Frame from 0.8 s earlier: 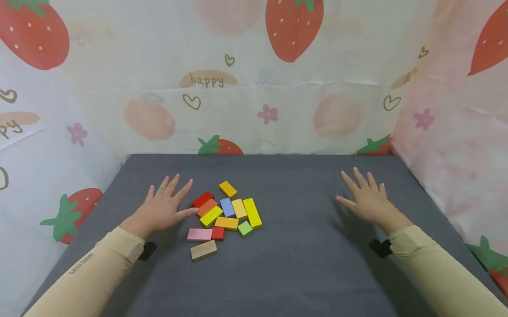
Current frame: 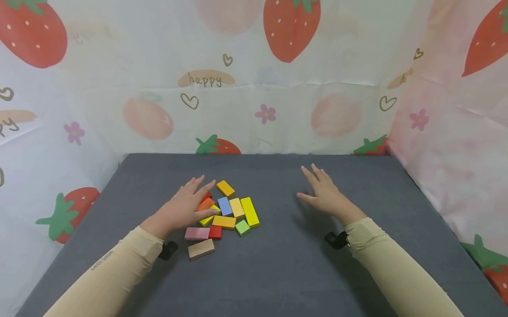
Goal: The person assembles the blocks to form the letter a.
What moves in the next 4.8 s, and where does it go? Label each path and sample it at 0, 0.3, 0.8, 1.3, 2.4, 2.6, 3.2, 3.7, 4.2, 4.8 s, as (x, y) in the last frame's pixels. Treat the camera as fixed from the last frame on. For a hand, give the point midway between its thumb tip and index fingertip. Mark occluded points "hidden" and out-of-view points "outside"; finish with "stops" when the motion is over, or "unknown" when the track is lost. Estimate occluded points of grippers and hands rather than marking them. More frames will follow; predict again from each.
long yellow block: (250, 212) (250, 212) (250, 212) (250, 212) (249, 211) (249, 211) (253, 211) (252, 211) (251, 210) (260, 207)
left hand: (216, 195) (224, 199) (234, 208) (238, 218) (239, 224) (241, 225) (242, 226) (239, 224) (241, 222) (244, 219)
right hand: (294, 179) (278, 184) (260, 186) (249, 197) (245, 206) (245, 206) (249, 207) (250, 208) (251, 209) (256, 203)

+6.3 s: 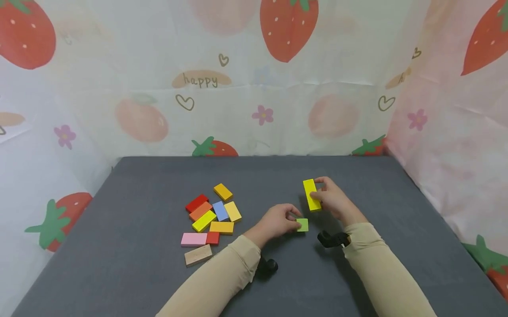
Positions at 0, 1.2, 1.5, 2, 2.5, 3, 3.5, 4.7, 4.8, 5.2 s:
long yellow block: (312, 195) (311, 202) (307, 206) (306, 211) stops
small green block: (302, 225) (309, 233) stops
left hand: (295, 218) (301, 227) (300, 228) (299, 231) (299, 230) (300, 230) (300, 230) (299, 229) (297, 226) (271, 209)
right hand: (305, 185) (305, 190) (301, 194) (299, 199) (298, 202) (299, 203) (300, 203) (302, 209) stops

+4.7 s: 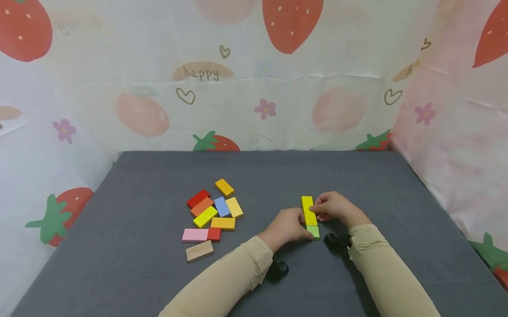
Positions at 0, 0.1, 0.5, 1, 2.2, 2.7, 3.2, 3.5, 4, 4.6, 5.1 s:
orange-yellow rectangular block: (223, 224) (223, 224) (223, 224) (223, 224) (223, 224) (223, 224) (224, 224) (224, 225) (224, 223) (245, 208) (271, 198)
left hand: (301, 226) (299, 223) (273, 205) (240, 205) (225, 215) (221, 217) (220, 219) (220, 220) (222, 219) (243, 203) (266, 194)

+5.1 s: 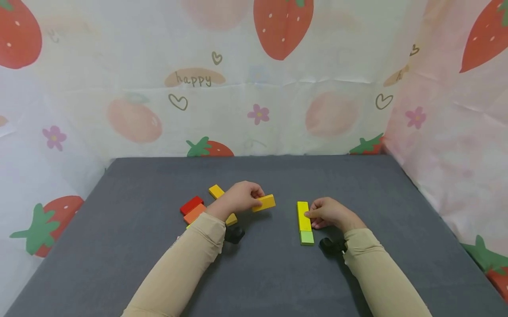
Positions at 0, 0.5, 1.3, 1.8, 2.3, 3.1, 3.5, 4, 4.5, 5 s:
orange-yellow rectangular block: (264, 203) (278, 201) (285, 202) stops
left hand: (260, 199) (274, 196) (279, 198) (280, 197) (280, 197) (255, 186) (235, 180) (217, 180) (217, 187) (218, 190)

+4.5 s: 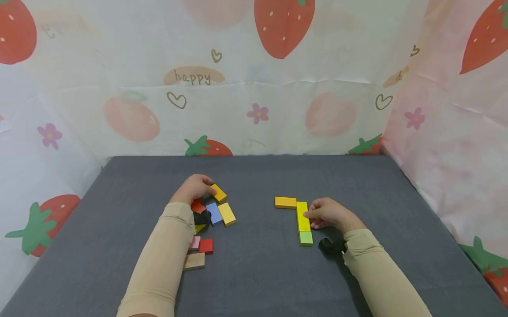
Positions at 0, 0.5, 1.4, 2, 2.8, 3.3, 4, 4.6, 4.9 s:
orange-yellow rectangular block: (217, 194) (218, 194) (221, 194) (226, 187) (254, 189) (261, 196) (266, 201) stops
left hand: (216, 186) (217, 189) (220, 188) (223, 179) (246, 183) (252, 189) (256, 194) stops

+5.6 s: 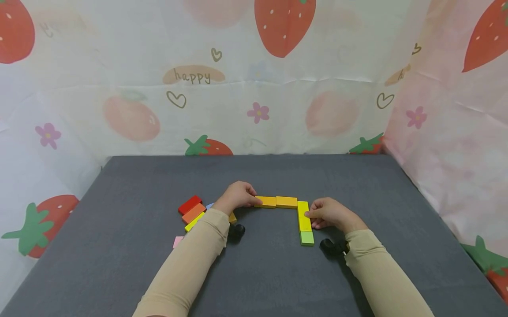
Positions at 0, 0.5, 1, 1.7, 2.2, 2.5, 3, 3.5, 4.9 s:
left hand: (256, 198) (255, 198) (255, 197) (240, 190) (230, 194) (226, 199) (226, 205) (229, 211) (236, 208)

